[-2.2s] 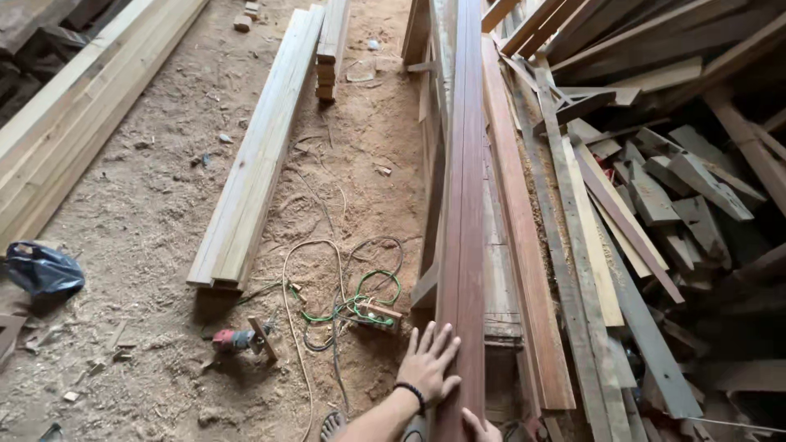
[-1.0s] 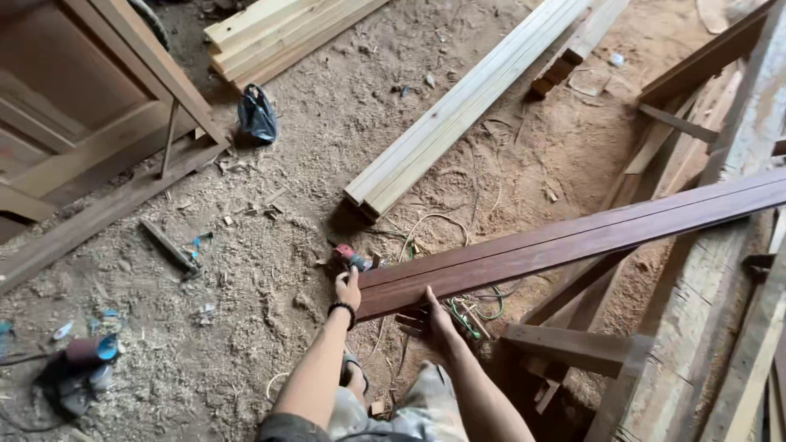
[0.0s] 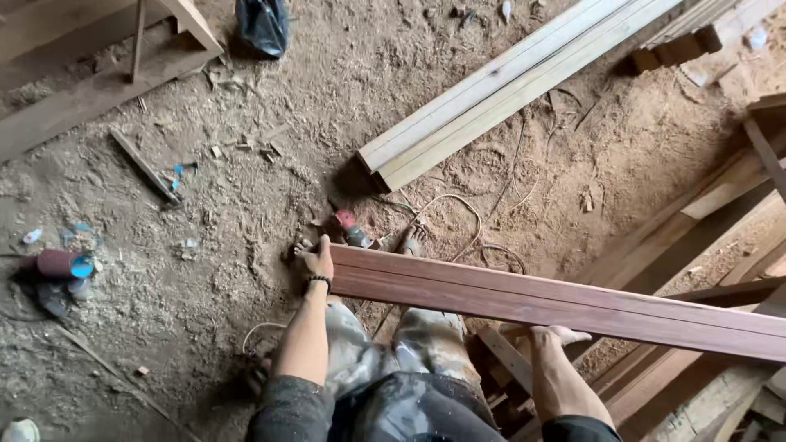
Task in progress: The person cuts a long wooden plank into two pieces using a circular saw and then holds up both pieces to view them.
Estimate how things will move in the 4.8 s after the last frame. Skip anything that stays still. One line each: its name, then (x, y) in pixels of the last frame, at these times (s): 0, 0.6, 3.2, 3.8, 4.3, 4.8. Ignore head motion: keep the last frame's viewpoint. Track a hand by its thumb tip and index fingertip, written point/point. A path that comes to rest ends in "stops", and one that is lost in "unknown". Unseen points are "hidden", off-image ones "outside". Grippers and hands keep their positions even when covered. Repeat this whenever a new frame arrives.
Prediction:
dark red grooved plank: (553, 303) (430, 284) (532, 140) (509, 120) (538, 105) (538, 105)
left hand: (322, 231)/(321, 247) (155, 295)/(168, 307) unknown
right hand: (560, 316)/(527, 300) (396, 289)/(371, 279) (512, 160)/(512, 166) (425, 187)/(435, 201) (406, 210)/(418, 211) (416, 252)/(414, 250)

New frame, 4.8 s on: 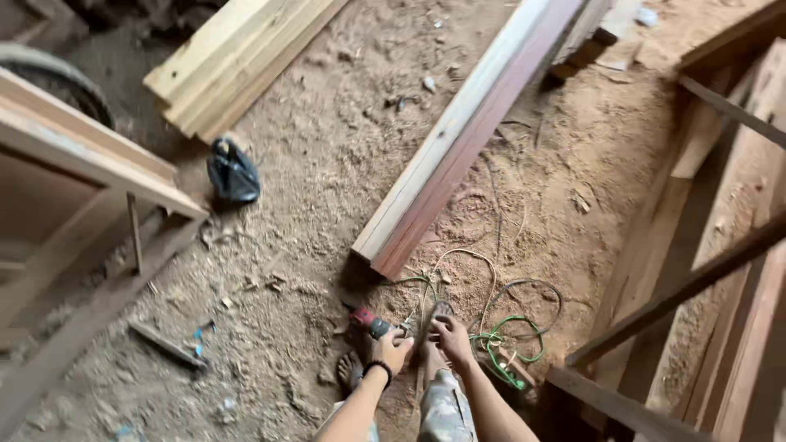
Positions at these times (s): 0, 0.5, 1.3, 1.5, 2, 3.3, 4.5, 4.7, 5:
wide reddish-brown plank: (755, 338) (755, 338) (755, 338) (755, 338) (755, 338) (770, 326) outside outside (729, 300)
left hand: (416, 342)/(409, 335) outside/(547, 436) outside outside outside outside outside outside outside
right hand: (434, 326)/(433, 324) outside outside outside outside outside outside outside outside

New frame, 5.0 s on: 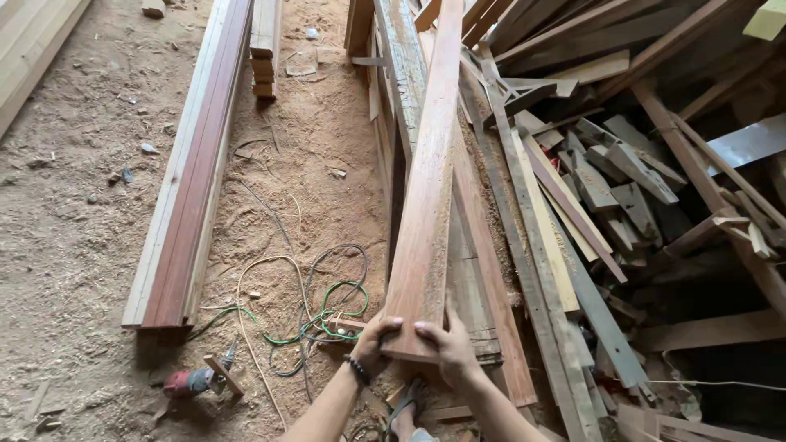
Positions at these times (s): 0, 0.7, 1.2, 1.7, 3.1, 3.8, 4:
wide reddish-brown plank: (430, 178) (396, 178) (389, 159) (376, 159) (413, 234) (418, 207) (415, 198)
left hand: (405, 323)/(415, 313) (386, 314)/(362, 312) (367, 307)/(363, 301) (375, 314)/(372, 299) (442, 383)/(438, 399) (494, 361)/(494, 345) (489, 356)/(482, 349)
right hand: (418, 329)/(438, 297) (395, 337)/(415, 323) (373, 352)/(386, 349) (364, 344)/(365, 325) (474, 402)/(463, 416) (481, 380)/(479, 363) (478, 379)/(475, 370)

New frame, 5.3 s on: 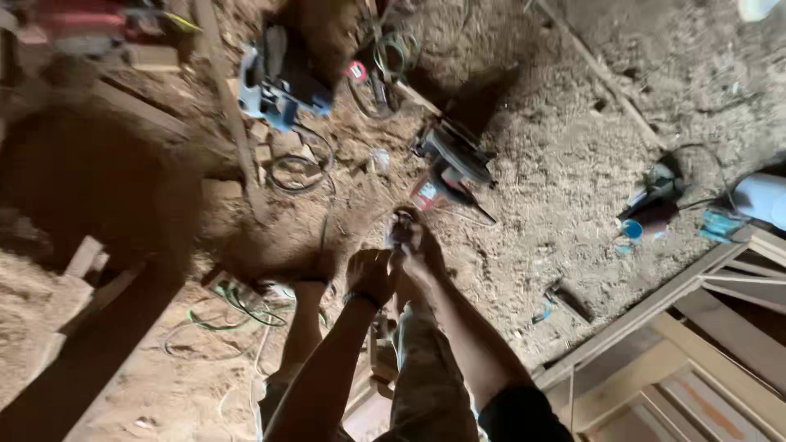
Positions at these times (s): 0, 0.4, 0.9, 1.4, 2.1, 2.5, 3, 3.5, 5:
red and grey circular saw: (448, 166) (449, 163) (446, 203) (351, 403) outside outside outside outside outside
left hand: (403, 278)/(393, 258) (416, 262)/(409, 246) (395, 263)/(383, 250) (280, 355)/(278, 333) (31, 410)/(83, 380) (26, 379)/(61, 352) (58, 347)/(76, 335) (43, 389)/(59, 378) outside
right hand: (399, 249)/(408, 232) (429, 215)/(438, 197) (452, 247)/(446, 226) outside outside outside outside outside outside

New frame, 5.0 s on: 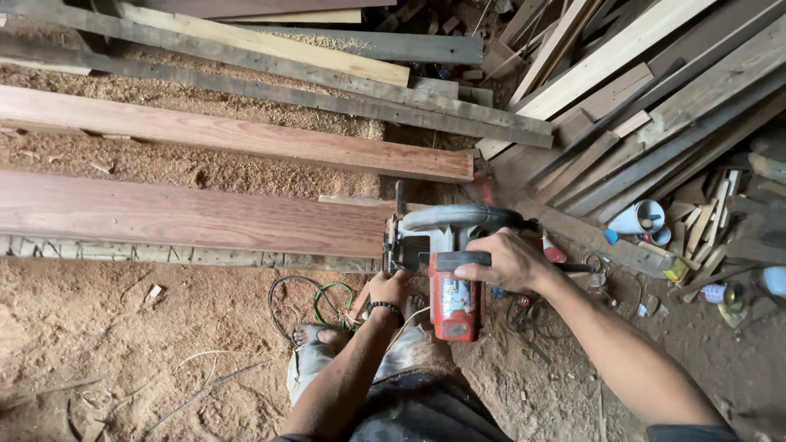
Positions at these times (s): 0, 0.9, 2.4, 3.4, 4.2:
red and grey circular saw: (454, 260) (389, 259) (258, 255) (176, 246) (106, 244)
left hand: (411, 275)/(406, 276) (351, 275)/(346, 277) (245, 275)/(236, 277) (171, 271)/(164, 274) (111, 266)/(102, 272)
right hand: (455, 274)/(480, 276) (372, 276)/(397, 273) (191, 273)/(238, 274) (79, 265)/(141, 264) outside/(64, 261)

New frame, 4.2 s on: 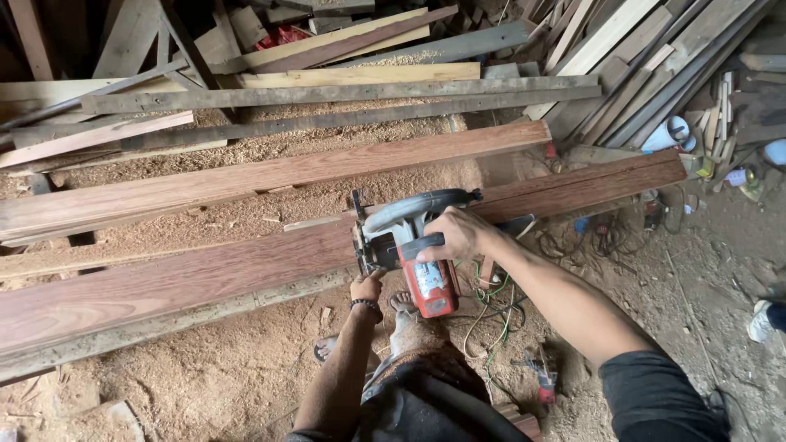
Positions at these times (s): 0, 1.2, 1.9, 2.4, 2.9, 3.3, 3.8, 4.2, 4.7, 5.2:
red and grey circular saw: (420, 246) (345, 264) (298, 277) (266, 286) (223, 296) (191, 305) (145, 317) (105, 325) (55, 337) (6, 349)
left hand: (389, 271)/(382, 278) (324, 289)/(314, 293) (282, 301)/(274, 309) (252, 310)/(246, 317) (222, 318)/(213, 325) (190, 328)/(180, 334) (154, 336)/(145, 343) (116, 347)/(110, 354) (74, 355)/(64, 361) (31, 367)/(22, 376)
right hand: (419, 265)/(441, 255) (323, 286)/(357, 275) (264, 301)/(303, 290) (220, 317)/(263, 302) (157, 331)/(208, 317) (109, 345)/(164, 328) (51, 363)/(109, 343) outside/(60, 354) outside/(10, 366) outside

